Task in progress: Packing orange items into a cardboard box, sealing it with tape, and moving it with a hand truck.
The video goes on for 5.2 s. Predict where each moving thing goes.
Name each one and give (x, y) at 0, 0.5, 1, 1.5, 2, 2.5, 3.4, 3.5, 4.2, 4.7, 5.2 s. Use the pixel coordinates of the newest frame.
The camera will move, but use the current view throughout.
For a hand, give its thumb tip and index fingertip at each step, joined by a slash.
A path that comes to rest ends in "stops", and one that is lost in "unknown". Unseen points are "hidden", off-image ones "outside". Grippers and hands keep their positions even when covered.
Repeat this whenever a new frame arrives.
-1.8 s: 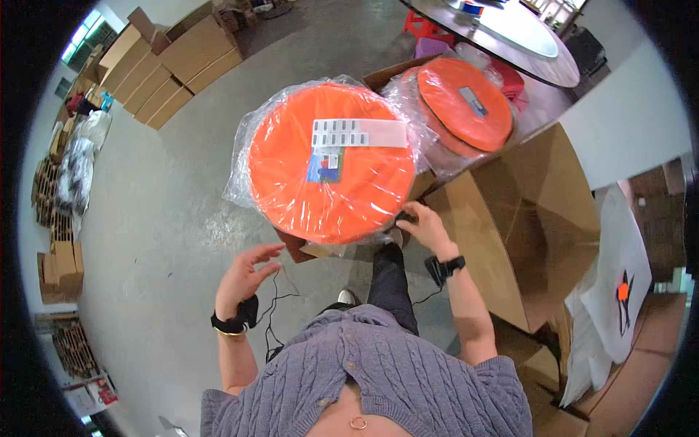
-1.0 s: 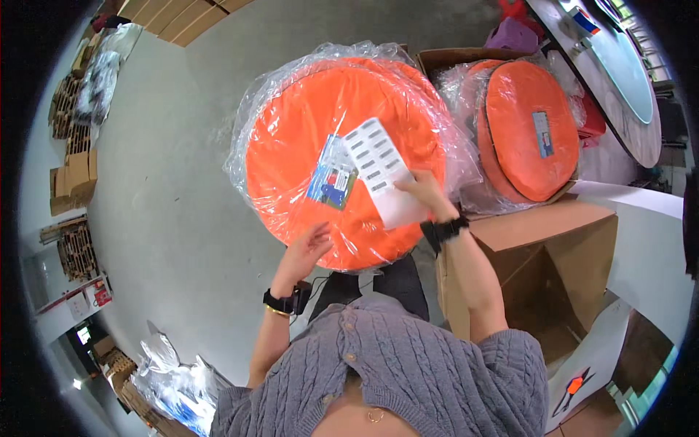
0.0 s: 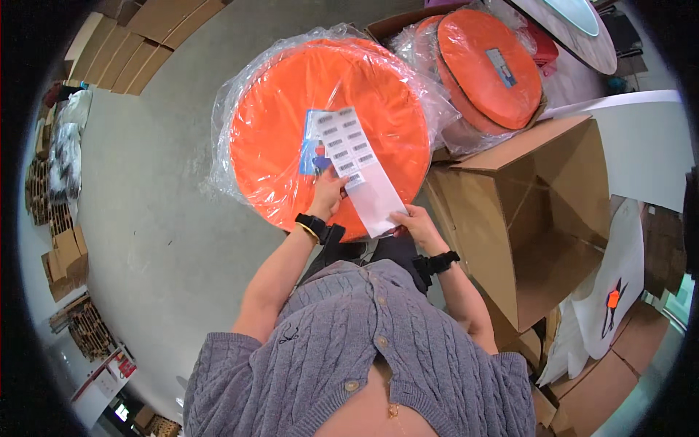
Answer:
white barcode label sheet: (360, 172) (355, 179) (350, 221) (320, 187) (234, 175) (269, 189) (245, 176) (240, 179) (318, 156) (382, 196) (381, 221)
round orange item in plastic bag: (329, 140) (329, 140) (329, 140) (329, 140) (329, 140) (329, 140) (329, 140) (329, 140) (329, 140) (329, 140) (338, 129)
small barcode sticker: hidden (351, 185) (357, 215) (388, 185) (399, 181) (368, 205) (411, 142) (379, 137) (408, 138) (444, 184) (455, 187)
left hand: (347, 177)/(339, 159) (354, 193)/(335, 158) (352, 226)/(353, 213) (319, 216)/(308, 190) (224, 198)/(230, 190) (234, 195)/(239, 191) (226, 194)/(229, 189) (221, 196)/(224, 190) (304, 178)/(298, 152) (357, 208)/(356, 203) (364, 224)/(363, 221)
right hand: (392, 215)/(388, 216) (386, 201)/(391, 180) (370, 220)/(369, 212) (398, 195)/(402, 190) (408, 185)/(407, 185) (373, 207)/(373, 210) (414, 139)/(413, 141) (385, 132)/(382, 135) (415, 141)/(411, 140) (448, 186)/(443, 187) (458, 189)/(453, 190)

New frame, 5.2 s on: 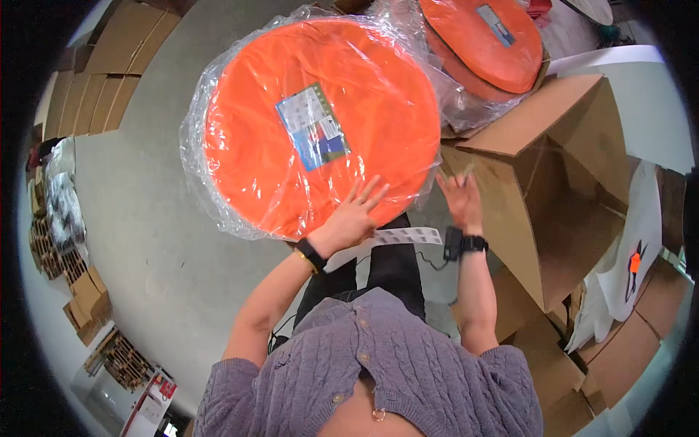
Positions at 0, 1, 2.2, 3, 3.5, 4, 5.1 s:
white barcode label sheet: (388, 237) (415, 241) (355, 237) (354, 241) (356, 239) (346, 257) (247, 256)
round orange item in plastic bag: (320, 128) (318, 129) (318, 128) (318, 128) (318, 128) (318, 127) (348, 141)
small barcode sticker: (466, 173) (448, 178) (348, 151) (349, 150) (349, 148) (347, 150) (376, 152)
left hand: (370, 235)/(367, 231) (402, 235)/(405, 232) (336, 243)/(333, 234) (335, 247)/(333, 239) (336, 247)/(331, 239) (324, 262)/(316, 255) (221, 284)/(221, 277)
right hand: (470, 177)/(465, 178) (454, 179)/(452, 178) (351, 149)/(356, 152) (352, 148)/(356, 153) (349, 150)/(362, 152) (389, 205)/(386, 203) (389, 242)/(396, 221)

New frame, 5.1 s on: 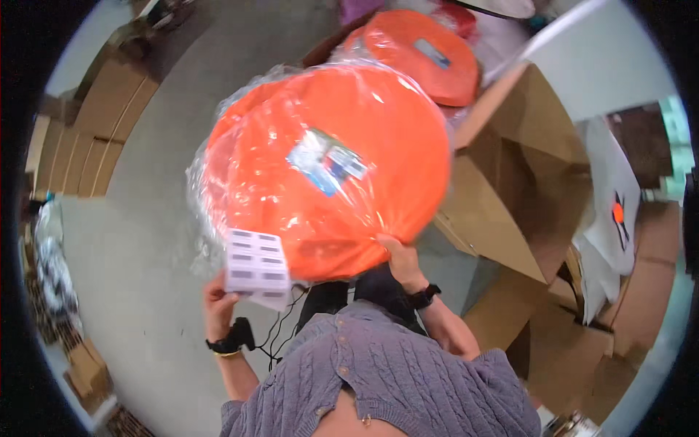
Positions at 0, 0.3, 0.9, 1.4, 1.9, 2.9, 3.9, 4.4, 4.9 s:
white barcode label sheet: (258, 268) (217, 243) (374, 176) (430, 174) (463, 134) (382, 217) (355, 165) (361, 147) (355, 145)
round orange item in plastic bag: (331, 167) (432, 130) (614, 155) (494, 155) (494, 139) stops
small barcode sticker: (355, 169) (428, 69) (605, 131) (506, 146) hidden hidden hidden hidden hidden
small barcode sticker: hidden hidden hidden hidden hidden (394, 205) (445, 76) stops
left hand: (234, 297)/(234, 292) (198, 292)/(194, 275) (346, 214)/(343, 199) (423, 196)/(417, 198) (455, 146)/(431, 121) (370, 227)/(363, 220) (348, 179)/(333, 167) (355, 158)/(344, 147) (352, 157)/(339, 150)
right hand: (381, 239)/(383, 221) (553, 139)/(537, 121) (644, 154)/(639, 148) (535, 165)/(533, 160) (536, 157)/(528, 146) (410, 209)/(414, 196) (449, 69)/(449, 74) (458, 88)/(476, 97) (458, 92)/(469, 114)

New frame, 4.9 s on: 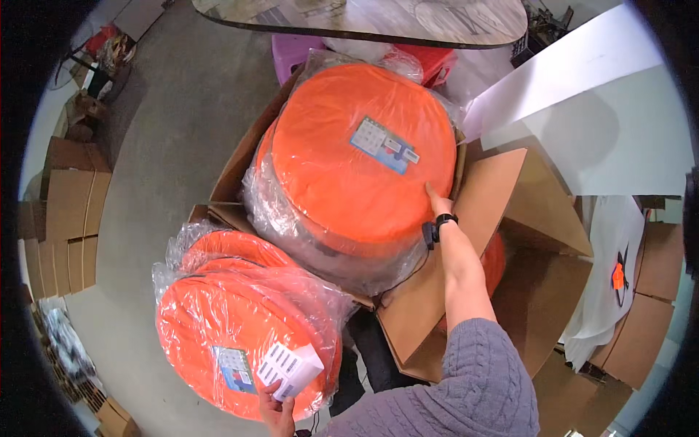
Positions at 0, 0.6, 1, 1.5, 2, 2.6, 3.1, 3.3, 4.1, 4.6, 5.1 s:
white barcode label sheet: (289, 370) (285, 388) (267, 417) (267, 427) (344, 418) (374, 405) outside outside (311, 366) (315, 356) (311, 357)
round orange item in plastic bag: (365, 150) (346, 114) (370, 85) (600, 388) (518, 299) (477, 307) stops
round orange item in plastic bag: hidden (373, 177) (373, 177) (373, 177) (373, 177) (373, 177) (373, 177) (373, 177) (373, 177) (373, 177) (365, 163)
small barcode sticker: (411, 156) hidden hidden hidden (540, 280) (526, 368) hidden hidden hidden hidden hidden
small barcode sticker: hidden hidden hidden hidden hidden hidden hidden (358, 429) (411, 150) (406, 150) (404, 149)
left hand: (287, 396)/(275, 384) (289, 417)/(273, 403) outside/(260, 427) outside/(257, 430) (330, 427)/(319, 415) (366, 430)/(359, 420) outside outside (311, 396)/(305, 389) (314, 386)/(307, 376) (304, 387)/(300, 382)
right hand: (430, 183)/(447, 201) (396, 119)/(396, 120) (548, 84)/(545, 47) unknown

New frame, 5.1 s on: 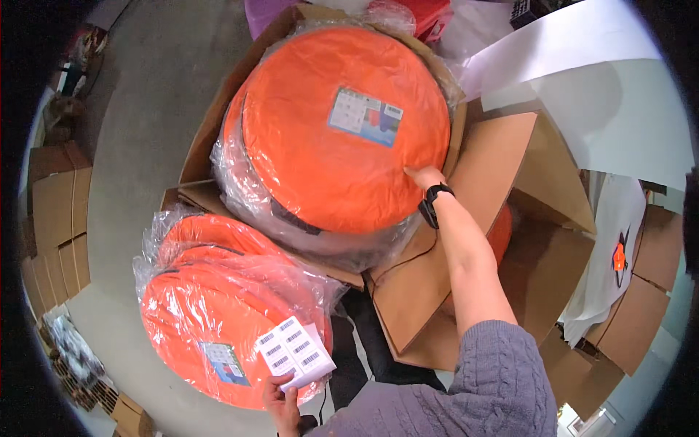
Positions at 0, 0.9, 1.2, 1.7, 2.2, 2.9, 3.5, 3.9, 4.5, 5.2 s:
white barcode label sheet: (295, 353) (284, 401) (281, 415) (296, 418) (316, 413) outside (332, 406) (305, 361) (307, 350) (293, 360)
round orange item in plastic bag: (346, 128) (349, 101) (396, 134) (574, 337) (480, 263) (484, 247) stops
round orange item in plastic bag: hidden (370, 299) (370, 299) (370, 299) (370, 299) (370, 299) (370, 299) (370, 299) (370, 299) (341, 126)
small barcode sticker: (392, 111) hidden hidden hidden (514, 257) hidden hidden hidden hidden hidden
small barcode sticker: hidden hidden hidden hidden hidden outside outside (412, 98) (396, 113) (387, 108)
left hand: (291, 387)/(286, 379) (296, 424)/(285, 420) (295, 436)/(283, 434) (296, 434)/(289, 431) (317, 430)/(310, 425) outside (326, 427)/(304, 397) (298, 393)/(287, 373) (295, 376)/(287, 360) (292, 394)/(281, 377)
right hand: (406, 168)/(425, 172) (436, 131)/(423, 129) (597, 138)/(591, 106) (654, 352)/(656, 332) (549, 308)/(547, 299) outside/(379, 429) (427, 413)/(432, 414) (405, 98)/(406, 98) (395, 118)/(411, 126) (426, 165)/(418, 181)

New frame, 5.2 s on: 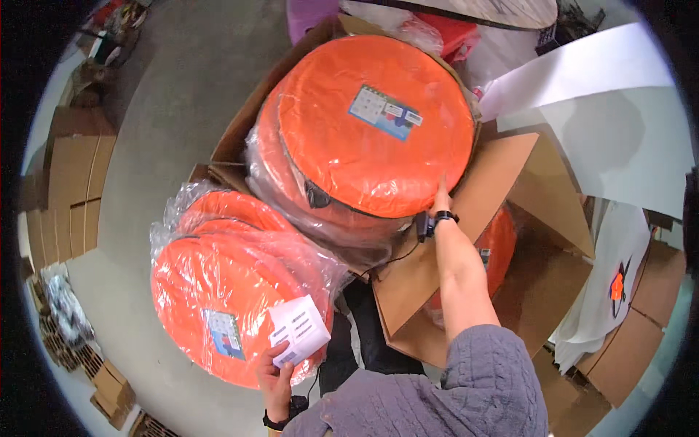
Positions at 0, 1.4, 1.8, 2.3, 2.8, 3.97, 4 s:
white barcode label sheet: (298, 330) (302, 395) (344, 391) (354, 412) (306, 345) (298, 339) (299, 339)
round orange item in plastic bag: (376, 123) (519, 401) (490, 288) (464, 287) stops
small barcode sticker: hidden hidden hidden hidden (424, 104) (385, 129) (385, 129)
left hand: (292, 363)/(284, 345) (288, 408)/(281, 392) (337, 409)/(330, 393) (356, 410)/(355, 399) (303, 387)/(288, 357) (302, 372)/(289, 350) (303, 373)/(289, 352)
right hand: (443, 173)/(434, 188) (601, 329)/(600, 327) (546, 331)/(549, 322) (377, 425)/(374, 429) (432, 109)/(428, 113) (421, 168)/(428, 180) (423, 168)/(428, 180)

